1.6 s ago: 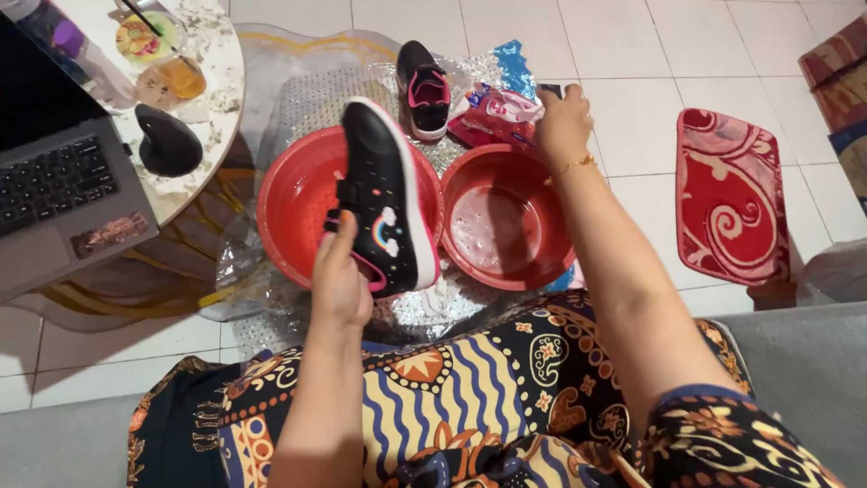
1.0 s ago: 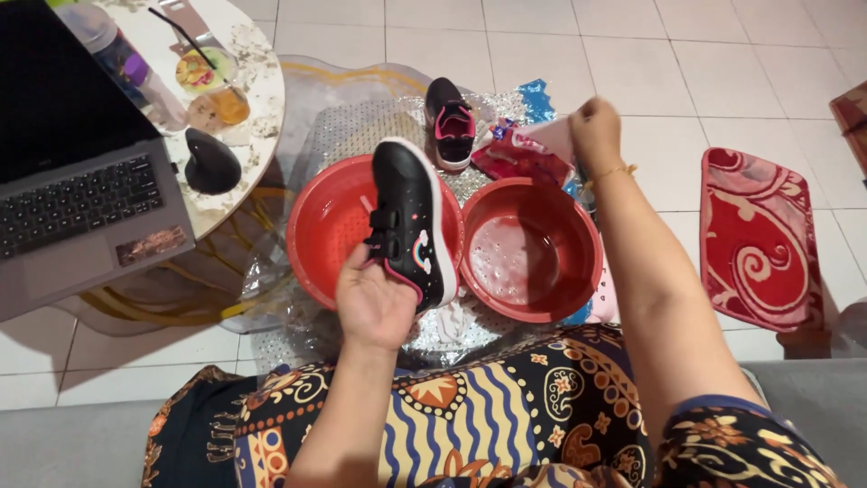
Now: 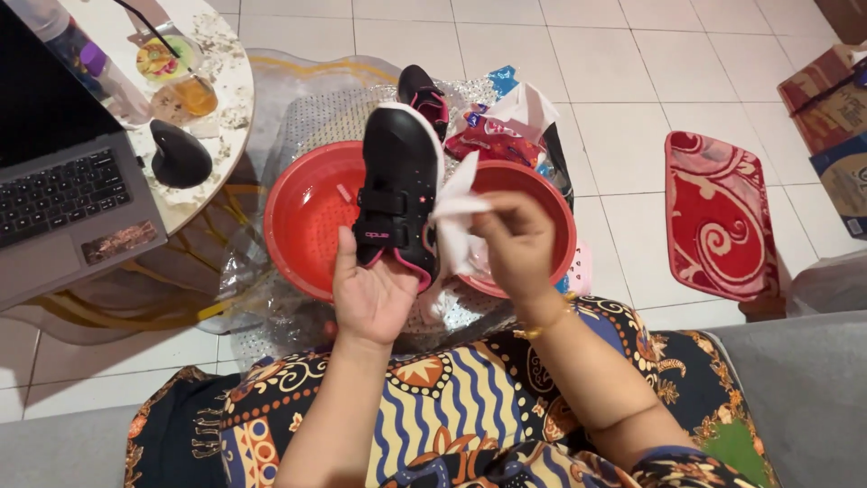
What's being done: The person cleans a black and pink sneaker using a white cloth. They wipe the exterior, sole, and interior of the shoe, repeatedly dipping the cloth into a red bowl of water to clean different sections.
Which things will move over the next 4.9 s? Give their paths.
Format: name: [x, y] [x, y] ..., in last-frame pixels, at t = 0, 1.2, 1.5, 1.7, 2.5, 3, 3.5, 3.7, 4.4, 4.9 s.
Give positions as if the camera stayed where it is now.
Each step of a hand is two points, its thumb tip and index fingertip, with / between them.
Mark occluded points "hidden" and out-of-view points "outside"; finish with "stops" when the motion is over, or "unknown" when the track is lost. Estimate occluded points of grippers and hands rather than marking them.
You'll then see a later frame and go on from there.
black and pink sneaker: [400, 194] [369, 188] [354, 186] [345, 188] [352, 190] [353, 192] [387, 190] [399, 198] [428, 195] [406, 246]
white tissue: [457, 210] [419, 285] [400, 272] [424, 308] [393, 298] [442, 275] [424, 284] [429, 290] [465, 257] [439, 253]
left hand: [342, 223]/[382, 198] [303, 245]/[365, 212] [297, 250]/[359, 211] [277, 239]/[329, 203] [302, 239]/[351, 209] [317, 231]/[343, 206] [344, 248]/[384, 208] [370, 243]/[421, 209] [441, 267]/[441, 244] [381, 236]/[383, 237]
right hand: [477, 213]/[483, 204] [416, 306]/[411, 237] [409, 279]/[385, 245] [434, 302]/[405, 267] [430, 330]/[390, 334] [480, 279]/[454, 267] [414, 281]/[438, 259] [425, 269]/[442, 262] [462, 231]/[475, 235] [430, 232]/[439, 224]

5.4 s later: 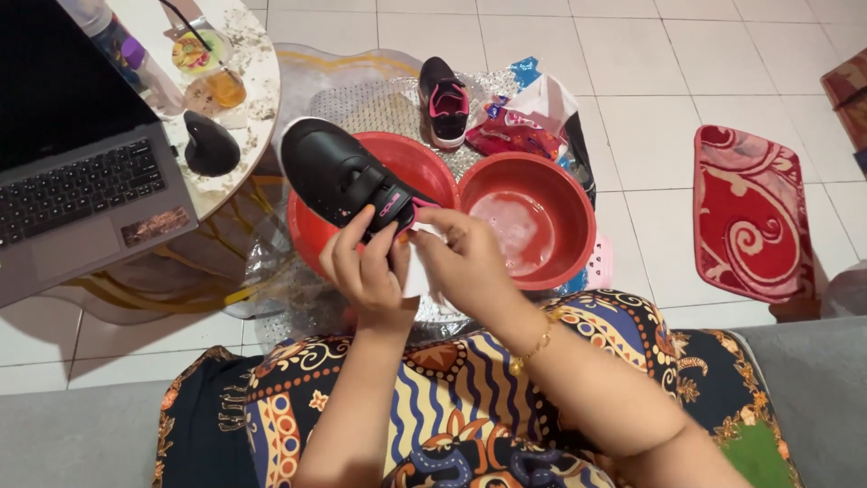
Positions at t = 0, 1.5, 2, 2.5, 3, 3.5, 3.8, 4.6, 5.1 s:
black and pink sneaker: [355, 187] [383, 215] [399, 226] [386, 219] [368, 218] [378, 221] [384, 223] [382, 225] [366, 219]
white tissue: [416, 264] [465, 267] [449, 286] [433, 305] [461, 282] [453, 260] [463, 253] [454, 249] [443, 269]
left hand: [399, 236]/[396, 225] [395, 233]/[314, 213] [373, 225]/[332, 216] [366, 220]/[335, 217] [338, 217]/[309, 215] [359, 224]/[318, 221] [377, 237]/[316, 232] [368, 227]/[315, 235] [340, 224]/[296, 231]
right hand: [411, 240]/[396, 217] [408, 257]/[411, 250] [415, 244]/[413, 234] [436, 293]/[428, 262] [488, 294]/[453, 238] [435, 262]/[437, 238] [433, 267]/[430, 246] [433, 260]/[430, 254] [435, 288]/[423, 258]

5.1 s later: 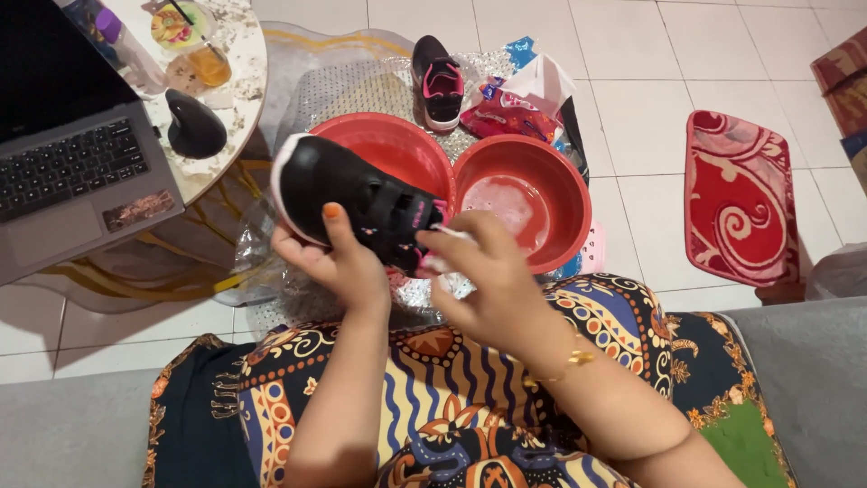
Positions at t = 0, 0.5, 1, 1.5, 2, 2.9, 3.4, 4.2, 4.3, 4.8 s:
black and pink sneaker: [360, 202] [369, 201] [363, 199] [326, 198] [337, 198] [344, 202] [377, 206] [339, 199] [339, 198] [344, 203]
white tissue: [442, 252] [421, 254] [464, 235] [502, 219] [484, 236] [449, 268] stops
left hand: [334, 207]/[287, 214] [341, 207]/[297, 193] [318, 184]/[301, 179] [263, 189]/[265, 182] [280, 185]/[274, 182] [278, 187]/[278, 180] [332, 182]/[313, 189] [276, 176]/[282, 179] [272, 177]/[279, 181] [278, 175]/[294, 172]
right hand: [433, 271]/[421, 241] [399, 259]/[412, 232] [426, 273]/[419, 273] [474, 239]/[478, 227] [446, 270]/[437, 254] [462, 246]/[448, 245] [436, 235]/[438, 242] [472, 244]/[471, 237] [469, 268]/[464, 265] [462, 257]/[451, 250]

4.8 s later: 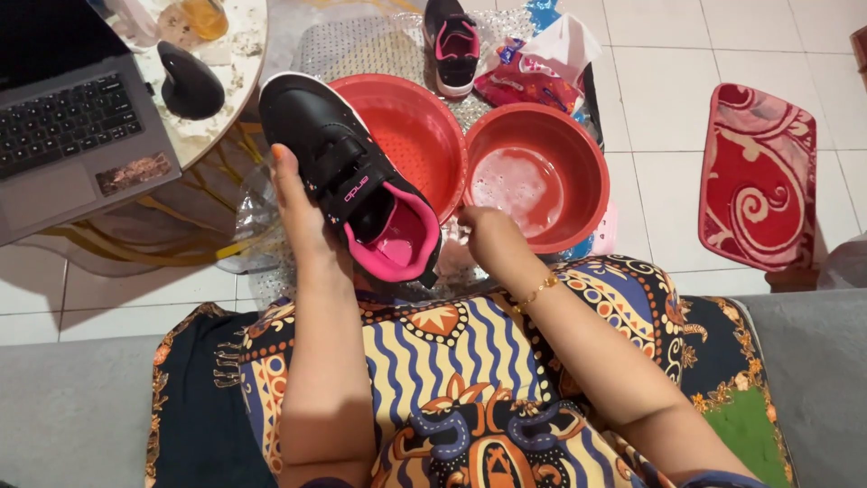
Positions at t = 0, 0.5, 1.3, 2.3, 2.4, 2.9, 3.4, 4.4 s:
black and pink sneaker: [347, 174] [358, 178] [368, 165] [376, 170] [378, 171] [396, 150] [406, 144] [416, 146]
white tissue: [564, 45] [564, 45] [464, 209] [484, 199] [505, 172] [499, 207] [521, 202] [557, 204]
left hand: [275, 140]/[293, 138] [291, 156]/[302, 142] [312, 147]/[309, 150] [329, 146]/[334, 148] [322, 138]/[334, 148] [328, 144]/[366, 129] [352, 140]/[419, 132] [384, 154]/[433, 155]
right hand: [470, 233]/[458, 226] [552, 66]/[620, 43] [484, 221]/[484, 224] [423, 260]/[407, 219] [490, 218]/[489, 172] [463, 223]/[478, 181] [544, 217]/[510, 209] [447, 209]/[443, 206]

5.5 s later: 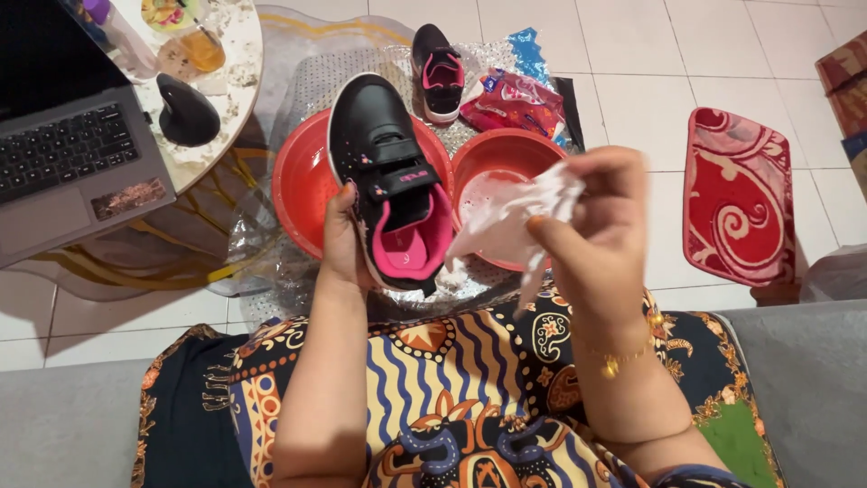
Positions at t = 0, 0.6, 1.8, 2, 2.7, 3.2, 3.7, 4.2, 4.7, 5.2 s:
black and pink sneaker: [390, 179] [401, 180] [406, 188] [411, 184] [422, 186] [408, 192] [413, 192] [410, 187] [352, 179] [381, 197]
white tissue: [518, 224] [430, 274] [525, 273] [458, 246] [434, 278] [550, 280] [531, 286] [518, 290] [508, 293] [508, 239]
left hand: [355, 183]/[387, 168] [382, 190]/[412, 179] [372, 183]/[409, 173] [382, 183]/[418, 171] [398, 191]/[430, 189] [367, 188]/[408, 178] [377, 198]/[414, 181] [379, 182]/[418, 185] [315, 186]/[353, 159] [346, 199]/[370, 175]
right hand: [528, 223]/[576, 172] [439, 248]/[436, 238] [571, 234]/[558, 198] [478, 255]/[472, 227] [435, 258]/[441, 260] [529, 263]/[552, 217] [450, 277]/[462, 286] [414, 258]/[430, 266] [470, 229]/[474, 230] [526, 227]/[524, 197]

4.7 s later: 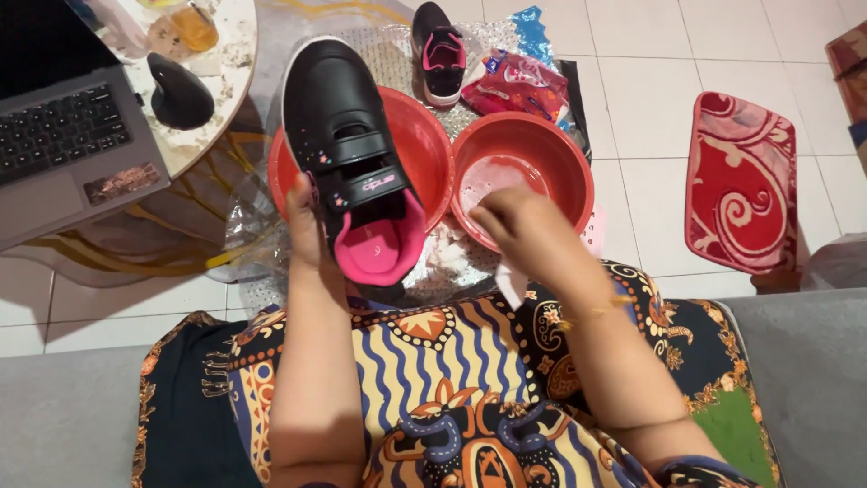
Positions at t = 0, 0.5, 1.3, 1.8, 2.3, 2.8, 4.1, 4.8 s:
black and pink sneaker: [351, 163] [381, 182] [381, 181] [382, 174] [405, 181] [397, 177] [402, 180] [412, 159]
white tissue: [511, 281] [511, 226] [494, 216] [469, 244] [486, 223] [467, 217] [488, 202] [481, 185]
left hand: [312, 169]/[351, 142] [345, 184]/[370, 159] [336, 186]/[405, 155] [353, 186]/[366, 145] [356, 168]/[398, 158] [350, 158]/[394, 151] [358, 160]/[376, 137] [360, 160]/[380, 135]
right hand: [473, 216]/[476, 216] [530, 213]/[529, 183] [499, 210]/[518, 186] [465, 225]/[465, 212] [498, 213]/[497, 197] [474, 214]/[470, 200] [494, 205]/[500, 184] [479, 209]/[475, 181]

